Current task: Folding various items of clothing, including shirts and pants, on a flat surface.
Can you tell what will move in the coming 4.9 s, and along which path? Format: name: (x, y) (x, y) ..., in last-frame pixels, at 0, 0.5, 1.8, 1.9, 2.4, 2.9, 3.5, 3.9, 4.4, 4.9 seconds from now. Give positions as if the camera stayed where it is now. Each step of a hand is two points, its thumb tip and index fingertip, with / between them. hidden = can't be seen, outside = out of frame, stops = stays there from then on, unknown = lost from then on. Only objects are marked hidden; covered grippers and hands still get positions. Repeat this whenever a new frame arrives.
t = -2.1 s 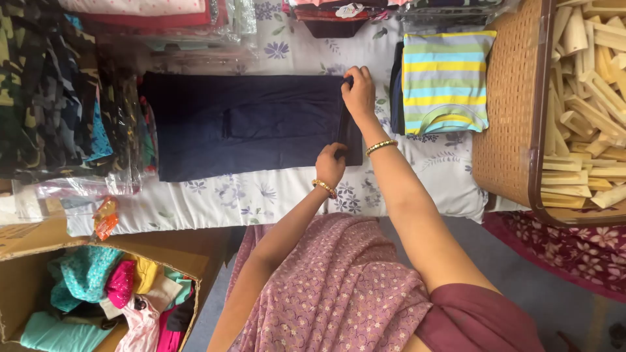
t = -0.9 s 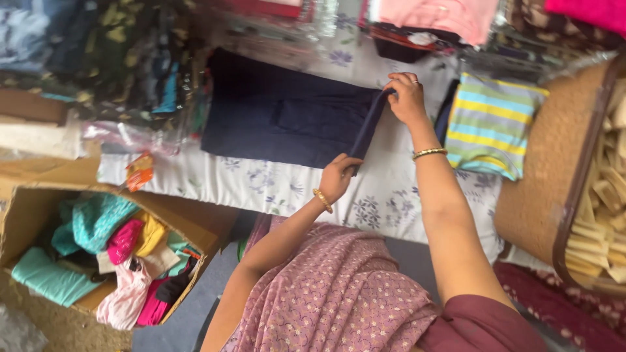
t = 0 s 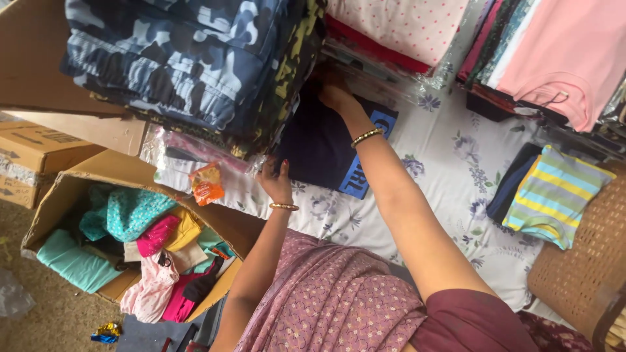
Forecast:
navy T-shirt with blue lettering: (331, 145) (408, 160) (435, 190) (435, 190) (430, 190) (428, 192) (435, 195) (441, 191) (448, 191) (451, 190)
left hand: (286, 162)/(276, 160) (336, 182)/(334, 174) (387, 199)/(384, 192) (386, 204)/(382, 189) (394, 168)/(391, 148) (413, 141)/(409, 120) (392, 191)/(392, 176) (449, 254)/(462, 244) (474, 241)/(479, 240) (480, 248)/(483, 246)
right hand: (318, 83)/(314, 73) (470, 161)/(476, 138) (470, 228)/(470, 228) (471, 229)/(472, 228) (481, 200)/(489, 193) (486, 169)/(500, 163) (468, 234)/(479, 227) (463, 251)/(468, 248) (452, 237)/(467, 225) (454, 237)/(451, 228)

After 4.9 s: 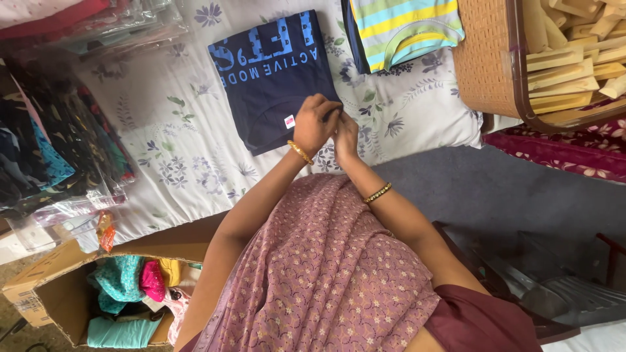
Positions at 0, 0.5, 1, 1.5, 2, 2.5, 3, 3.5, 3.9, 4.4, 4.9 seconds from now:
navy T-shirt with blue lettering: (275, 81) (278, 84) (275, 89) (281, 94) (271, 93) (263, 91) (272, 85) (286, 87) (286, 84) (281, 80) (281, 80)
left hand: (337, 110)/(339, 106) (285, 121)/(287, 117) (247, 136)/(232, 123) (231, 78)/(208, 63) (230, 119)/(219, 108) (249, 141)/(236, 125) (247, 130)/(238, 113) (233, 60)/(217, 45) (226, 52)/(214, 32) (277, 66)/(266, 33) (273, 99)/(258, 62)
right hand: (337, 114)/(329, 108) (353, 107)/(354, 101) (341, 111)/(343, 115) (312, 28)/(320, 14) (279, 86)/(270, 76) (263, 151)/(259, 146) (262, 155)/(257, 147) (328, 21)/(331, 8) (317, 9)/outside (278, 62)/(272, 30) (315, 78)/(316, 46)

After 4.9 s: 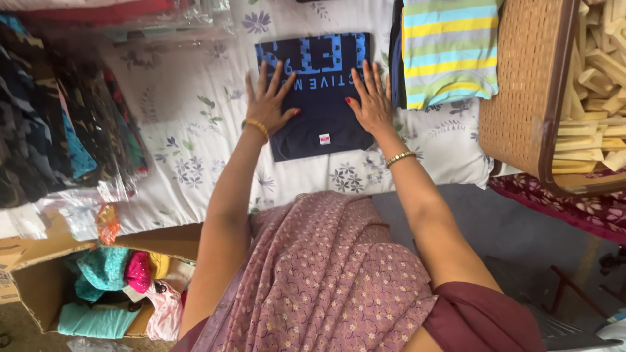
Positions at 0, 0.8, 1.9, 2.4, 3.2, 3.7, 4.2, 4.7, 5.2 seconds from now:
navy T-shirt with blue lettering: (317, 96) (323, 108) (295, 101) (289, 97) (268, 131) (303, 111) outside outside outside
left hand: (302, 112)/(294, 73) (287, 137)/(271, 119) (246, 131)/(232, 68) (260, 132)/(249, 112) (245, 146)/(227, 101) (255, 121)/(245, 77) outside outside outside
right hand: (346, 98)/(354, 68) (362, 134)/(366, 113) (359, 109)/(351, 63) (334, 123)/(342, 94) (323, 153)/(303, 94) (357, 116)/(342, 57) outside outside outside

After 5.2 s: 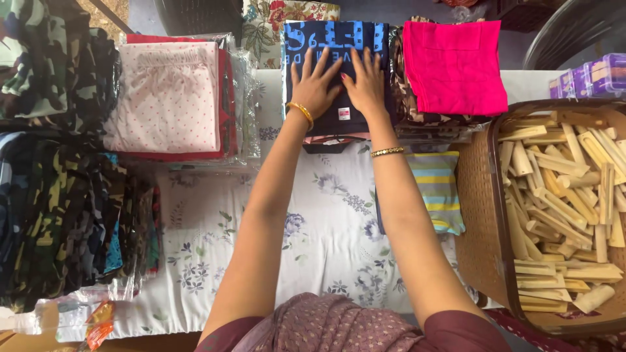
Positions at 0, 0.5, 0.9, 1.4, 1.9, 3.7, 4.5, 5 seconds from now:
left hand: (338, 81)/(341, 55) (338, 95)/(336, 64) (337, 102)/(334, 70) (293, 194)/(292, 161) (126, 286)/(103, 241) unknown
right hand: (343, 75)/(350, 49) (346, 40)/(363, 18) (352, 92)/(371, 73) (347, 258)/(354, 227) (307, 256)/(302, 222) (250, 254)/(264, 214) (290, 254)/(318, 209) (348, 240)/(355, 223)

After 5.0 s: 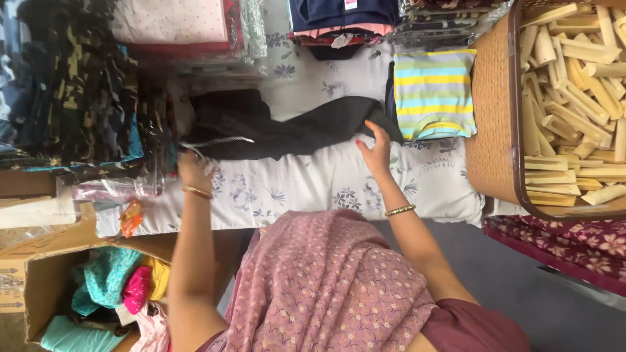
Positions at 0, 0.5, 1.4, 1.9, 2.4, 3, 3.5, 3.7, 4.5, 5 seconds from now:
black pants with striped drawstring: (293, 132) (302, 124) (348, 94) (346, 135) (335, 127) (339, 134) (338, 116) (310, 100) (320, 106) (321, 140)
black garment: (227, 104) (233, 98) (233, 98) (246, 111) (102, 182) (170, 210) stops
left hand: (187, 151)/(193, 148) (241, 122)/(205, 102) (243, 112)/(244, 96) (229, 140)/(213, 119) (53, 251)/(39, 252) (248, 187)/(238, 193) (206, 128)/(196, 112) (193, 134)/(179, 123) (178, 117)/(175, 104) (207, 169)/(207, 155)
right hand: (358, 141)/(366, 122) (368, 118)/(373, 83) (486, 94)/(482, 83) (457, 98)/(455, 88) (427, 97)/(423, 77) (425, 121)/(428, 101) (499, 107)/(495, 95) (492, 122)/(487, 119) (473, 79)/(485, 78) (460, 136)/(471, 128)

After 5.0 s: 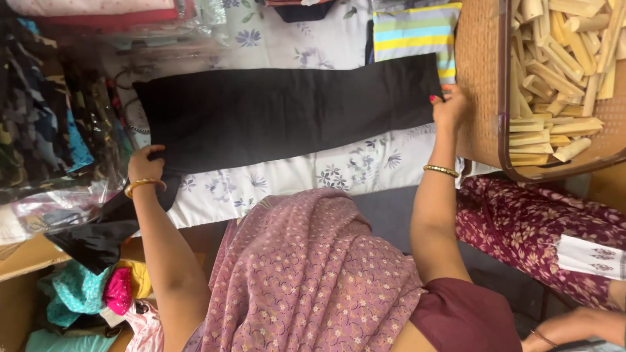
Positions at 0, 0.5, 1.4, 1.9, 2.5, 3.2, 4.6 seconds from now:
black pants with striped drawstring: (289, 112) (296, 111) (292, 96) (292, 96) (293, 97) (239, 108) (289, 97)
left hand: (163, 159)/(161, 143) (159, 141)/(153, 117) (225, 125)/(208, 98) (206, 116)/(180, 90) (286, 113)/(288, 104) (230, 121)/(210, 103) (267, 119)/(246, 87)
right hand: (434, 97)/(445, 87) (439, 69)/(452, 74) (285, 121)/(288, 88) (378, 86)/(380, 73) (422, 75)/(440, 65) (306, 128)/(307, 113) (331, 101)/(341, 74)

